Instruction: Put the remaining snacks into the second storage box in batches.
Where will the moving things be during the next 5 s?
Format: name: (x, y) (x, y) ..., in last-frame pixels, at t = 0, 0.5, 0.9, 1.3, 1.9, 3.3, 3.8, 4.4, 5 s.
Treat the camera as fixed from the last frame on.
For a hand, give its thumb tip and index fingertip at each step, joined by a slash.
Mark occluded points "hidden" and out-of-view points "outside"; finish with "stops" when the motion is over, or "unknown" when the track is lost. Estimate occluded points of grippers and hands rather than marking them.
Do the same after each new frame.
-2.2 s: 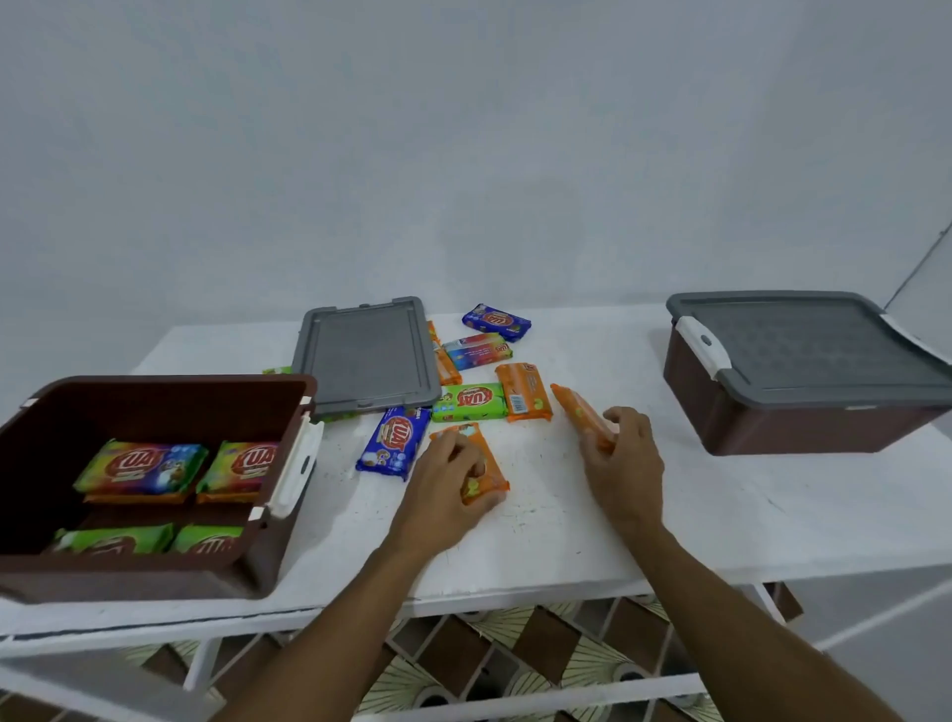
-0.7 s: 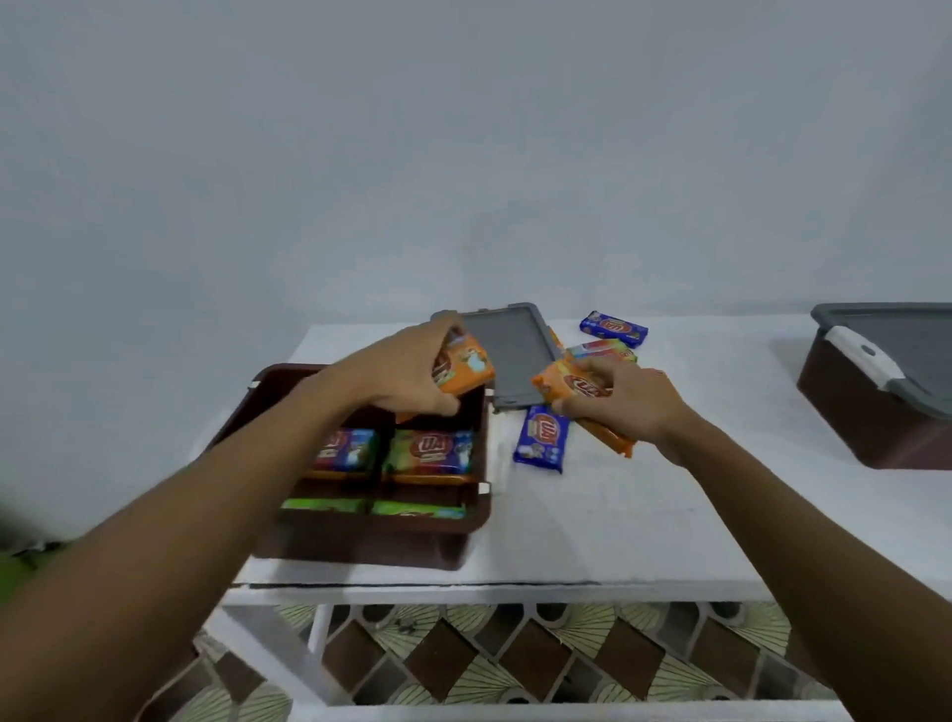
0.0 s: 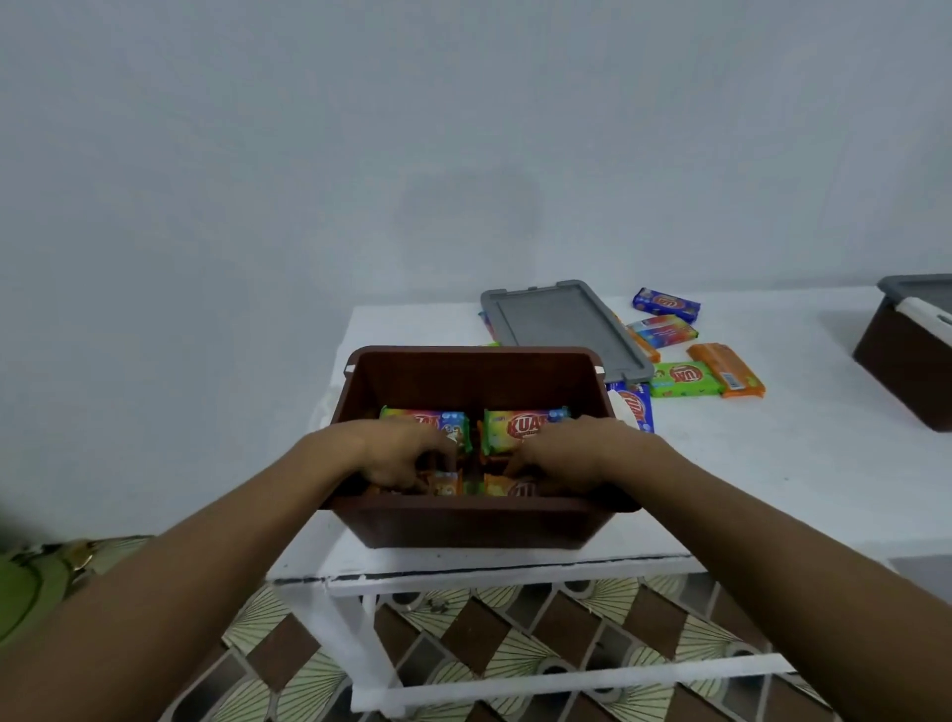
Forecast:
blue snack packet: (632, 406) (632, 406) (632, 406) (640, 393) (696, 437) (436, 431) (435, 429) (426, 422) (426, 422)
green snack packet: (683, 378) (683, 378) (683, 378) (757, 416) (790, 433) (529, 407) (519, 423) stops
left hand: (426, 488)/(454, 469) (473, 436)/(463, 434) (690, 383)/(671, 378) (678, 441)/(659, 411) (702, 458)/(697, 408) (437, 452)/(457, 395) (435, 441)/(456, 382) (539, 383)/(525, 370) (705, 375)/(686, 357)
right hand: (529, 483)/(503, 472) (602, 372)/(584, 377) (708, 416)/(701, 371) (768, 441)/(772, 417) (806, 428)/(771, 413) (526, 426)/(522, 374) (524, 425)/(521, 393) (628, 372)/(616, 362) (751, 391)/(755, 364)

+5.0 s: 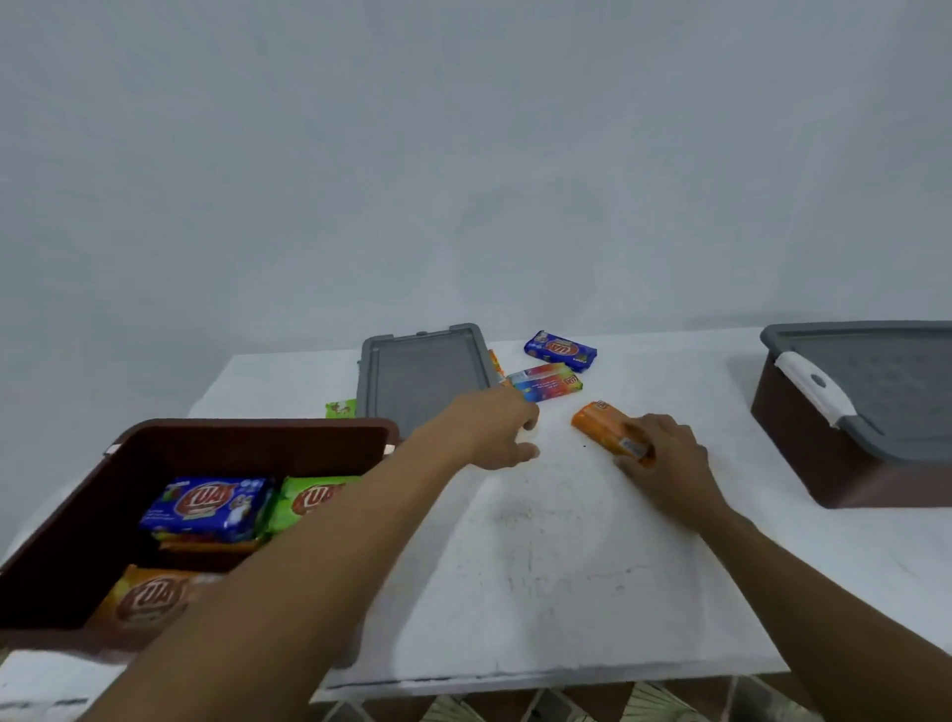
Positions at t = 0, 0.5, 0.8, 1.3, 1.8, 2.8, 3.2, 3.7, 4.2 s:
orange snack packet: (611, 430) (611, 430) (617, 428) (635, 430) (638, 429) (452, 410) (306, 539) (301, 577) (300, 582)
orange snack packet: hidden (505, 394) (511, 406) (529, 433) (542, 450) (259, 463) (217, 553) (236, 561) (245, 565)
left hand: (538, 447)/(529, 423) (538, 428)/(512, 392) (561, 431)/(525, 398) (573, 458)/(554, 422) (537, 436)/(521, 424) (263, 456)/(259, 458) (189, 567)/(183, 549) (175, 574)/(187, 564) (173, 588)/(201, 569)
right hand: (616, 457)/(628, 424) (613, 448)/(628, 416) (621, 438)/(639, 414) (657, 423)/(658, 418) (643, 430)/(656, 418) (424, 386)/(427, 399) (264, 530)/(268, 522) (286, 567)/(282, 547) (294, 572)/(284, 557)

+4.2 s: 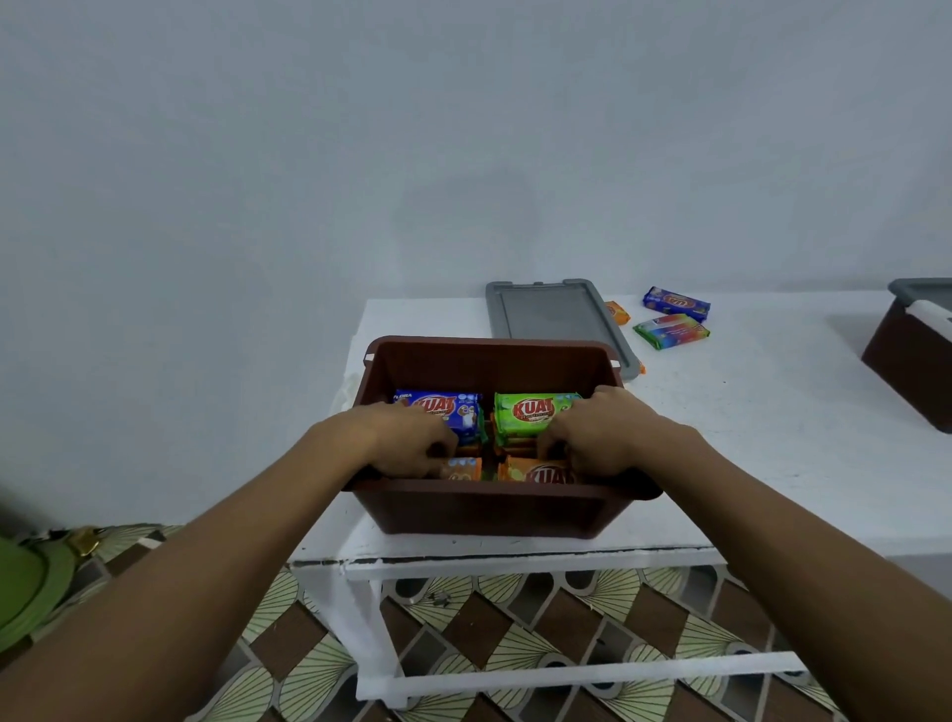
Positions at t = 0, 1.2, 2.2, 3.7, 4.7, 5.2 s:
orange snack packet: (451, 469) (427, 474) stops
rainbow snack packet: (671, 330) (671, 330) (670, 343) (697, 338) (444, 413) (443, 413)
blue snack packet: (675, 304) (675, 304) (687, 309) (759, 372) (536, 404) (534, 404)
left hand: (447, 468)/(452, 459) (705, 351)/(692, 336) (684, 337)/(668, 321) (730, 348)/(715, 317) (457, 432)/(459, 373) (457, 426)/(457, 384)
right hand: (555, 455)/(530, 448) (778, 393)/(754, 393) (722, 329)/(708, 306) (763, 394)/(757, 348) (527, 417)/(518, 363) (519, 413)/(532, 378)

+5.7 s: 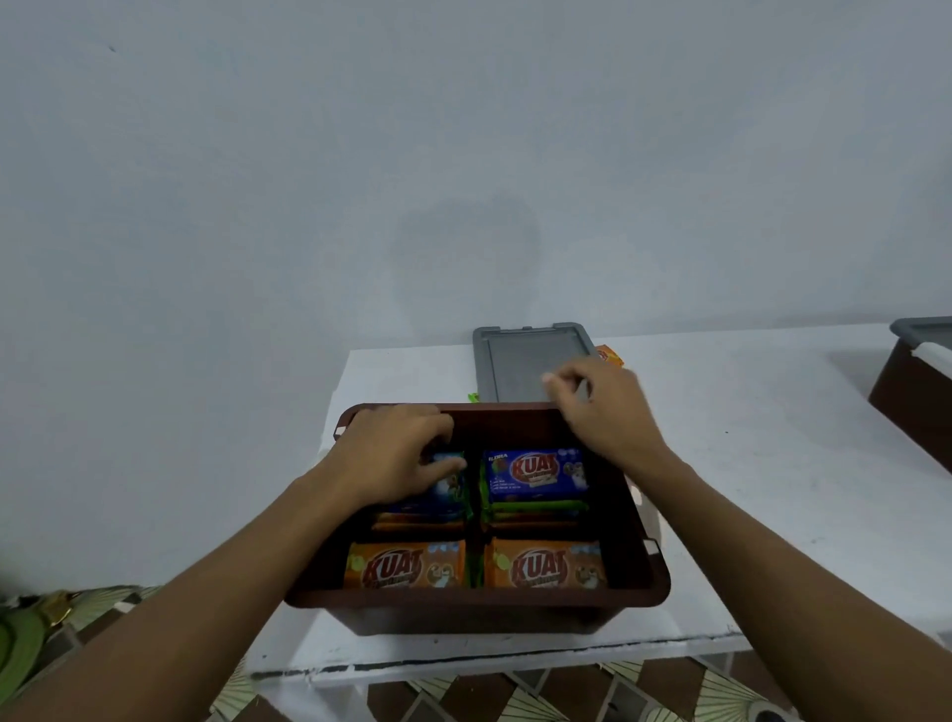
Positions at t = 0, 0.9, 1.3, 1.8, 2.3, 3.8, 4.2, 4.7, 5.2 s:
gray plastic box lid: (535, 368) (667, 405) (736, 399) (749, 402) stops
rainbow snack packet: hidden hidden (523, 350) (523, 350) (521, 354) (439, 377) (417, 479) (402, 557) (399, 574)
rainbow snack packet: hidden (563, 392) (563, 392) (563, 392) (582, 394) (554, 393) (547, 469) (542, 546) (556, 558)
orange snack packet: (618, 410) (618, 410) (618, 410) (602, 411) (628, 427) stops
left hand: (468, 459)/(445, 445) (549, 347)/(545, 353) (530, 374)/(533, 365) (522, 405)/(536, 375) (534, 374)/(549, 365) (465, 402)/(461, 325) (453, 468)/(423, 443) (427, 545)/(429, 532) (418, 579)/(431, 557)
right hand: (542, 376)/(550, 392) (630, 399)/(620, 368) (655, 387)/(646, 368) (609, 420)/(595, 381) (612, 397)/(617, 391) (536, 443)/(537, 371) (534, 525)/(514, 447) (525, 556)/(511, 520) (576, 525)/(526, 533)

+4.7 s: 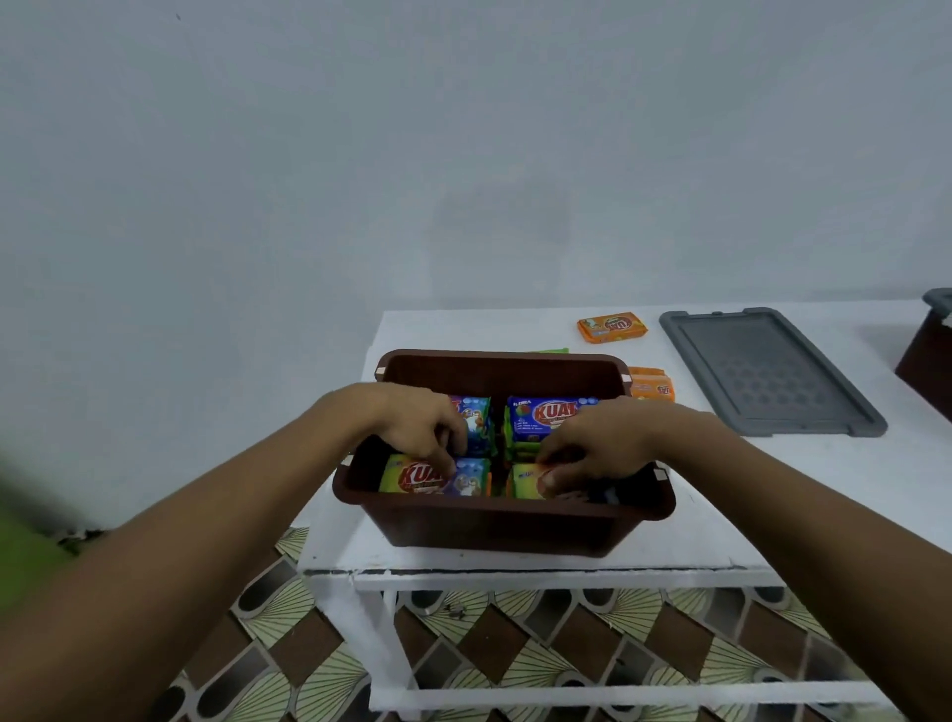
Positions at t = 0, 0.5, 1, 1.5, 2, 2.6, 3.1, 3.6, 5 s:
rainbow snack packet: (434, 476) (431, 490) (432, 502) stops
rainbow snack packet: (559, 481) (572, 492) stops
orange snack packet: (611, 326) (611, 326) (611, 326) (611, 326) (615, 327) (572, 254) (473, 305) (452, 404) (451, 418)
orange snack packet: (649, 386) (649, 386) (637, 384) (626, 382) (664, 360) (657, 319) (596, 340) (554, 409) (549, 414)
left hand: (457, 469)/(458, 461) (448, 497)/(459, 481) (506, 393)/(514, 397) (586, 323)/(584, 320) (615, 338)/(619, 307) (585, 255)/(573, 232) (463, 292)/(460, 274) (441, 390)/(431, 376) (456, 458)/(468, 389)
right hand: (545, 480)/(532, 455) (592, 459)/(546, 467) (625, 374)/(605, 383) (639, 404)/(626, 368) (673, 335)/(662, 324) (659, 310)/(658, 297) (607, 308)/(628, 292) (578, 378)/(604, 391) (550, 447)/(550, 398)

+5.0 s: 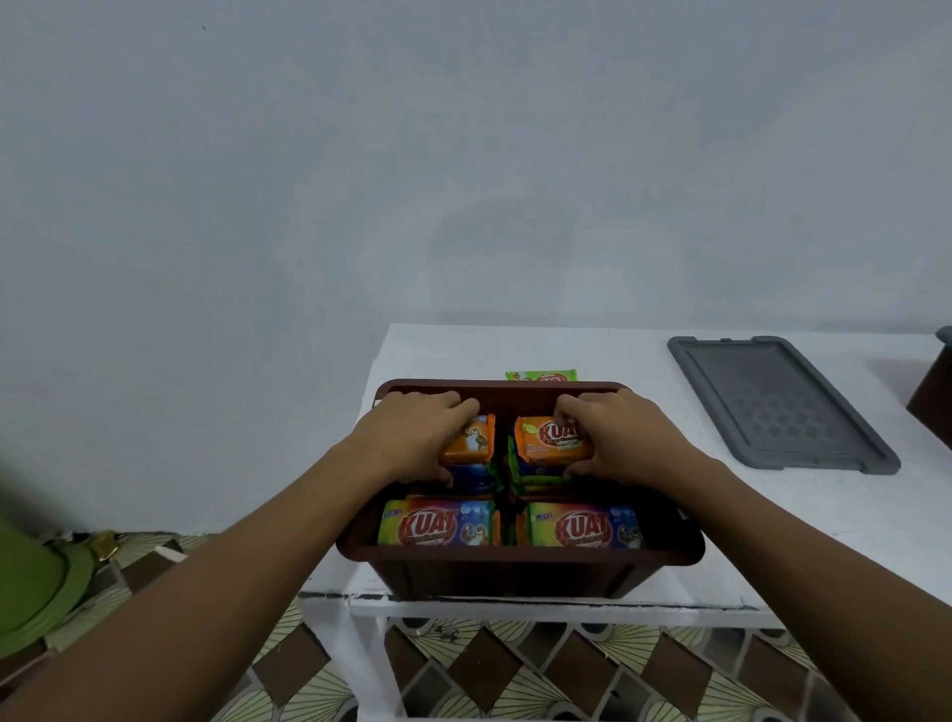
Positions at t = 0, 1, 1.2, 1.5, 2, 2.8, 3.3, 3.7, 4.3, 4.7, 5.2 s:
green snack packet: (541, 377) (541, 377) (540, 386) (525, 376) (507, 363) (488, 316) (456, 426) (443, 506) (476, 503) (508, 484) (503, 486)
green snack packet: (566, 402) (566, 402) (566, 402) (566, 405) (592, 368) (610, 322) (588, 446) (585, 504) (609, 500) (639, 489) (646, 491)
left hand: (461, 479)/(476, 408) (543, 365)/(547, 351) (548, 389)/(559, 364) (527, 373)/(540, 351) (513, 376)/(521, 344) (519, 332)/(494, 289) (460, 393)/(466, 364) (484, 495)/(465, 488) (512, 494)/(511, 469) (541, 476)/(542, 466) (543, 433)/(538, 435)
right hand: (557, 472)/(560, 421) (634, 373)/(630, 369) (617, 403)/(614, 387) (594, 421)/(581, 390) (605, 374)/(598, 366) (609, 317)/(611, 316) (583, 448)/(557, 414) (566, 486)/(567, 488) (598, 463)/(610, 477) (636, 467)/(623, 471) (642, 440)/(628, 444)

